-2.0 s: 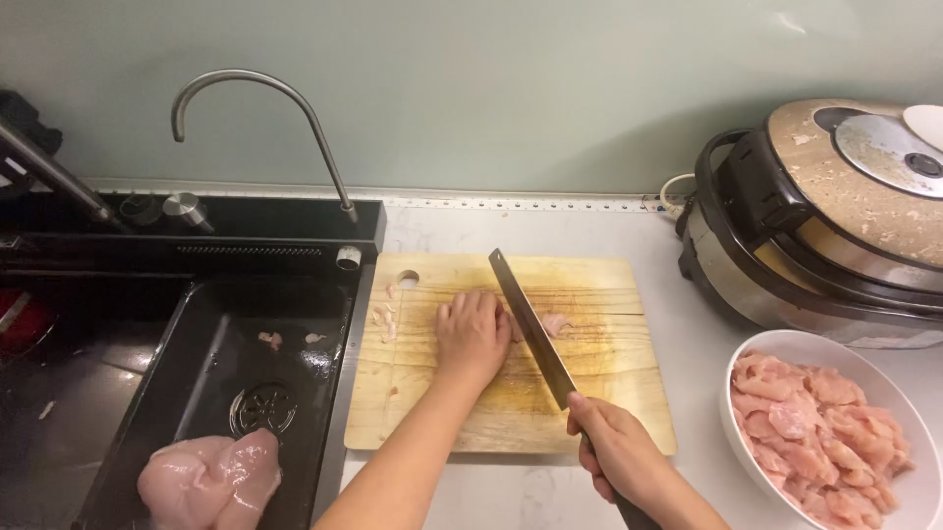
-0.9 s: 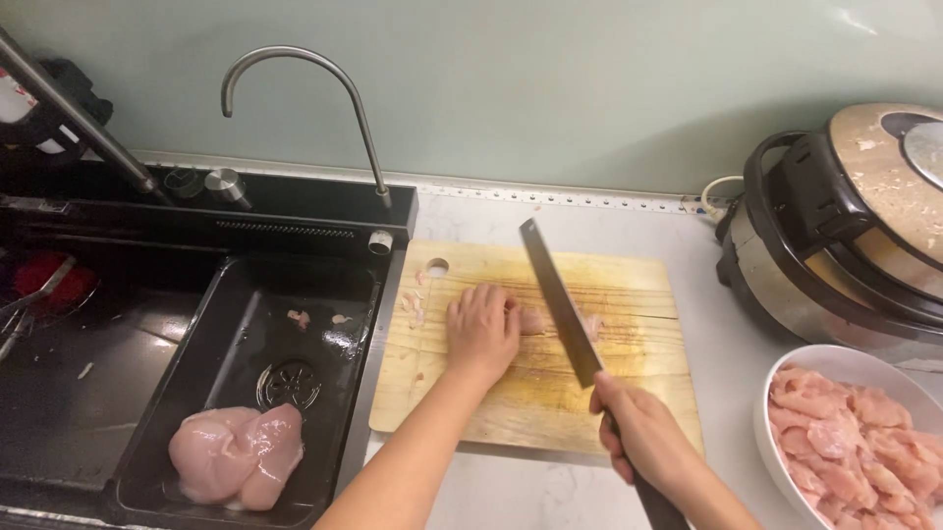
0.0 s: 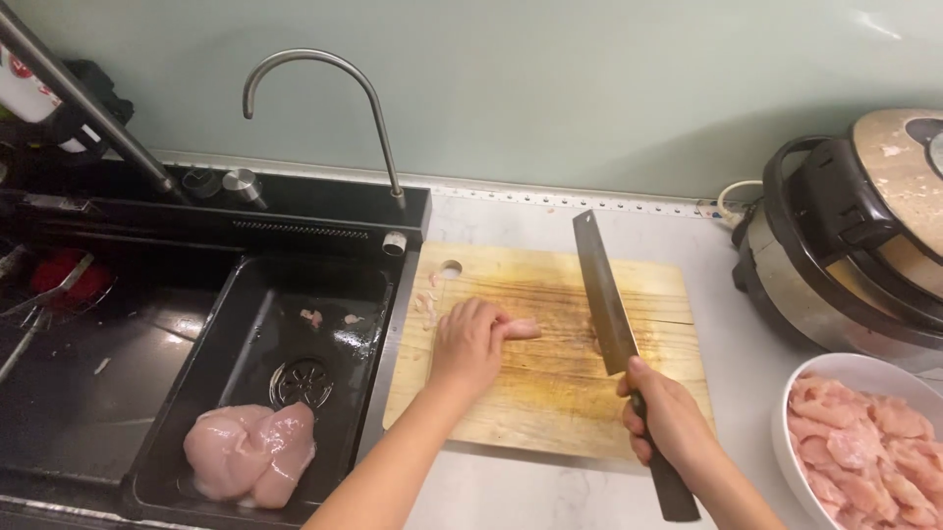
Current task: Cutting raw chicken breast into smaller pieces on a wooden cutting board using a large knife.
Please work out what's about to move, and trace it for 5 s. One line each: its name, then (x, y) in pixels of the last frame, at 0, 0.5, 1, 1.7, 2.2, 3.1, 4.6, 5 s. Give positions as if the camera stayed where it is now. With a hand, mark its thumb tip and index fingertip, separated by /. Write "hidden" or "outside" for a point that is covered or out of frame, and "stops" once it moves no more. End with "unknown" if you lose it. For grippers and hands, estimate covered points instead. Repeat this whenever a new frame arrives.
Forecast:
large kitchen knife with black handle: (619, 344) (553, 376) (578, 351) (621, 383) (626, 370) (624, 419) (692, 381) (692, 392)
small raw chicken piece: hidden hidden hidden hidden hidden (610, 337) (610, 337) (567, 326)
left hand: (510, 327)/(502, 327) (511, 323)/(501, 316) (514, 326)/(508, 313) (530, 348)/(511, 286) (483, 349)/(482, 317) (513, 342)/(504, 323) (574, 338)/(588, 302) (557, 335)/(571, 300)
right hand: (632, 357)/(620, 397) (574, 398)/(573, 442) (596, 359)/(587, 393) (638, 434)/(645, 433) (634, 441)/(648, 476) (642, 455)/(662, 503) (711, 413)/(690, 463) (702, 428)/(693, 484)

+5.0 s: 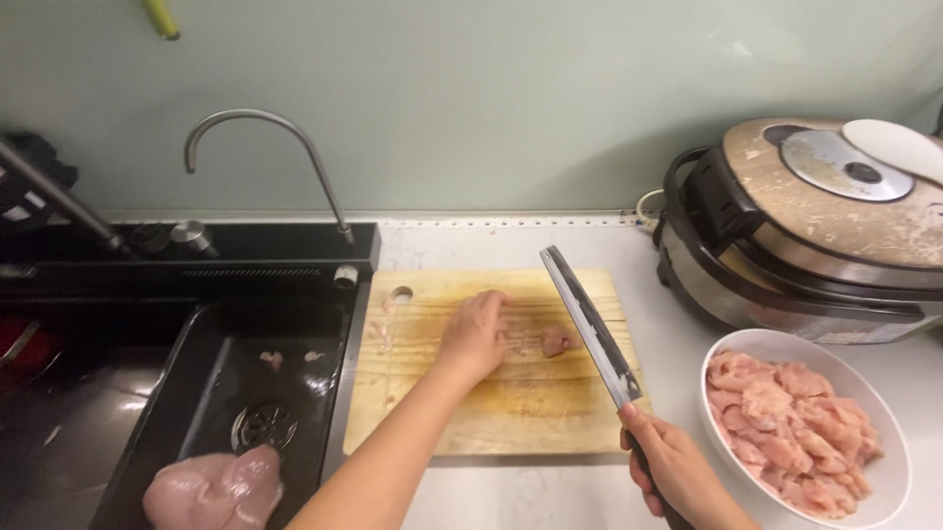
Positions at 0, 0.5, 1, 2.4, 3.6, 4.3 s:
large kitchen knife with black handle: (616, 371) (557, 389) (566, 395) (599, 366) (614, 378) (583, 377)
small raw chicken piece: (502, 327) (489, 332) (476, 336) hidden hidden hidden
small raw chicken piece: (553, 344) hidden hidden (525, 350) (491, 328) (493, 326)
left hand: (499, 338)/(509, 305) (455, 363)/(439, 324) (446, 363)/(440, 337) (506, 369)/(514, 354) (490, 337)/(486, 301) (453, 358)/(446, 323)
right hand: (626, 400)/(627, 451) (574, 445)/(599, 488) (582, 425)/(593, 453) (608, 389)/(607, 434) (623, 413)/(626, 463) (589, 421)/(610, 452)

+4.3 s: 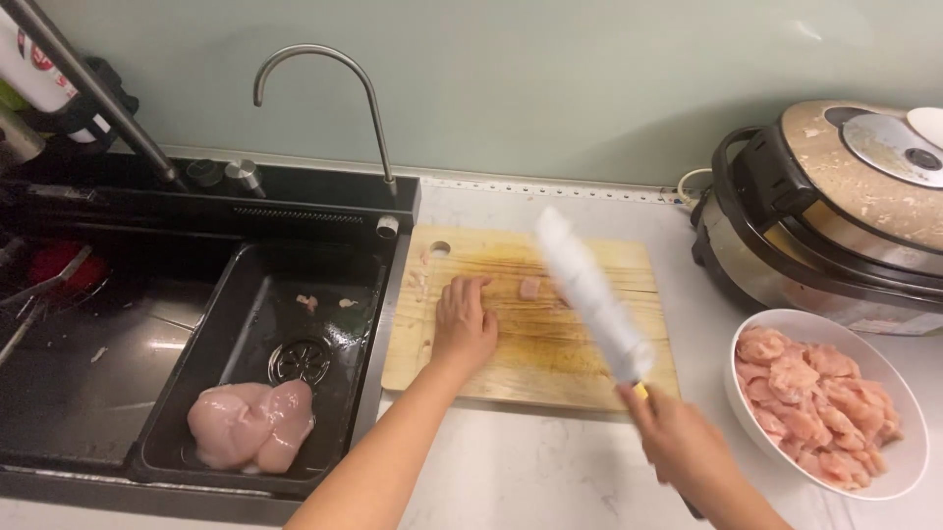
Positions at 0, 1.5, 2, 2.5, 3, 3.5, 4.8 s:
large kitchen knife with black handle: (619, 340) (637, 296) (645, 341) (601, 358) (625, 339) (598, 373) (676, 342)
small raw chicken piece: (584, 300) (584, 300) (547, 289) (542, 293) (536, 297) hidden hidden
small raw chicken piece: (564, 297) (564, 297) (564, 297) (564, 297) (564, 297) (564, 297) (631, 265)
left hand: (489, 314)/(485, 280) (748, 324)/(764, 294) (543, 303)/(546, 274) (490, 318)/(485, 286) (487, 317)/(485, 291) (492, 306)/(492, 278) (621, 274)/(628, 264)
right hand: (622, 381)/(637, 413) (665, 386)/(653, 419) (655, 373)/(651, 419) (613, 404)/(640, 450) (629, 388)/(642, 427) (608, 411)/(630, 452) (688, 380)/(678, 425)

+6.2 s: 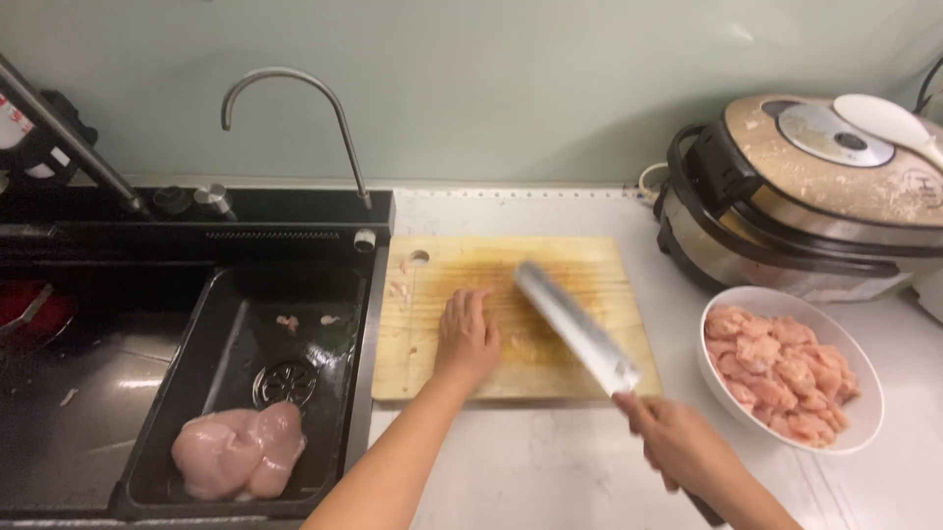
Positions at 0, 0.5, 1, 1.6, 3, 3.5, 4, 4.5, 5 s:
large kitchen knife with black handle: (604, 362) (617, 343) (604, 331) (555, 315) (326, 338) (350, 334) (423, 325) (638, 322) (672, 338)
raw chicken breast: (214, 453) (214, 453) (214, 453) (214, 453) (238, 431) (212, 337) (257, 308) (579, 279) (622, 311)
small raw chicken piece: hidden hidden (525, 257) (718, 302) hidden hidden hidden hidden hidden
left hand: (491, 323)/(488, 292) (508, 309)/(508, 279) (524, 254)/(524, 255) (730, 325)/(699, 289) (245, 473)/(281, 429) (285, 356)/(294, 341) (309, 315)/(314, 293) (545, 287)/(555, 279) (593, 302)/(565, 279)
right hand: (621, 395)/(637, 442) (635, 364)/(639, 419) (641, 335)/(655, 386) (576, 373)/(576, 400) (325, 372)/(352, 391) (344, 366)/(369, 389) (416, 356)/(439, 381) (629, 362)/(632, 377) (669, 370)/(661, 376)

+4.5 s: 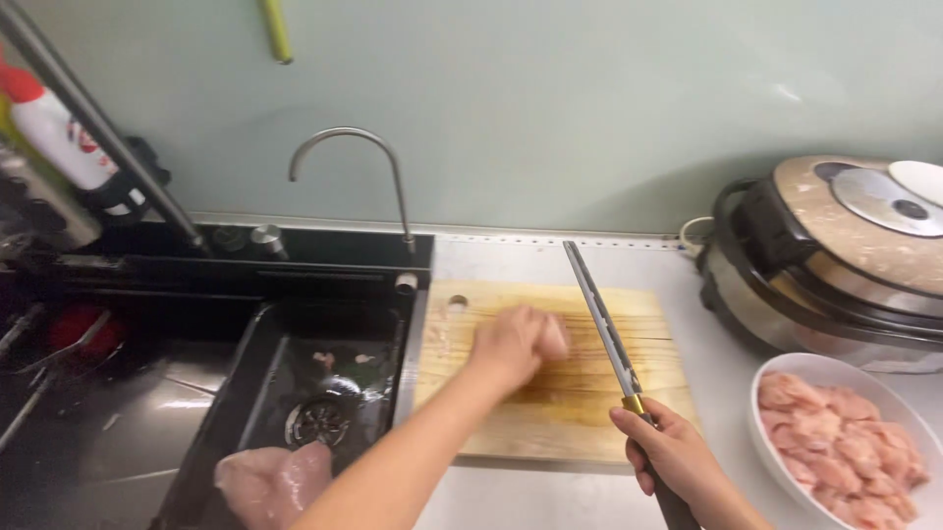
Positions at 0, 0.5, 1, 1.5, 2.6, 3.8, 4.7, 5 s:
large kitchen knife with black handle: (622, 368) (659, 382) (612, 371) (578, 368) (542, 322) (563, 364) (541, 340) (572, 391)
raw chicken breast: (545, 339) (606, 363) (600, 329) (549, 339) (530, 324) (534, 327) stops
left hand: (527, 337)/(537, 328) (577, 348)/(549, 326) (556, 302)/(536, 291) (522, 299)/(500, 293) (517, 305)/(508, 298) (510, 304)/(502, 306) (511, 304)/(503, 302) (504, 301)/(490, 292)
right hand: (615, 411)/(620, 426) (657, 416)/(651, 422) (625, 395)/(619, 424) (601, 387)/(597, 423) (550, 325)/(553, 358) (584, 378)/(586, 417) (553, 348)/(558, 383) (592, 411)/(604, 451)

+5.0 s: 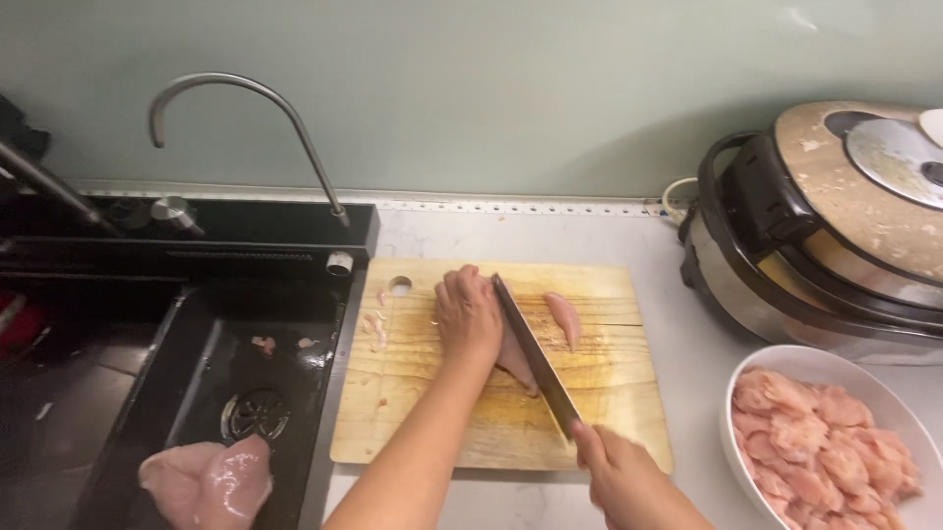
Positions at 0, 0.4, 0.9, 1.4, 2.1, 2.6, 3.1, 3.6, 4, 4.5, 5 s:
large kitchen knife with black handle: (556, 397) (535, 372) (527, 338) (604, 354) (533, 357) (547, 387) (559, 424) (557, 383) (616, 370) (585, 410) (557, 378)
raw chicken breast: (507, 344) (487, 339) (513, 341) (509, 352) (508, 353) (508, 355) (509, 356) (514, 352) (504, 341) (491, 324) (493, 333)
long raw chicken strip: hidden hidden hidden hidden hidden hidden hidden hidden (572, 341) (563, 324) (563, 324)
left hand: (490, 284)/(474, 272) (478, 298)/(435, 276) (526, 353)/(501, 327) (521, 301)/(499, 289) (489, 290)/(478, 292) (492, 293)/(479, 292) (488, 296)/(476, 292) (491, 296)/(476, 283) (492, 299)/(477, 289) (537, 388)/(534, 369) (528, 421)/(532, 410)
right hand: (576, 426)/(585, 471) (552, 393)/(557, 440) (540, 357)/(541, 400) (629, 378)/(616, 423) (544, 368)/(546, 408) (568, 406)/(571, 454) (584, 447)/(589, 494) (584, 407)/(582, 452) (641, 395)/(633, 440) (616, 436)/(610, 484) (570, 394)/(568, 434)

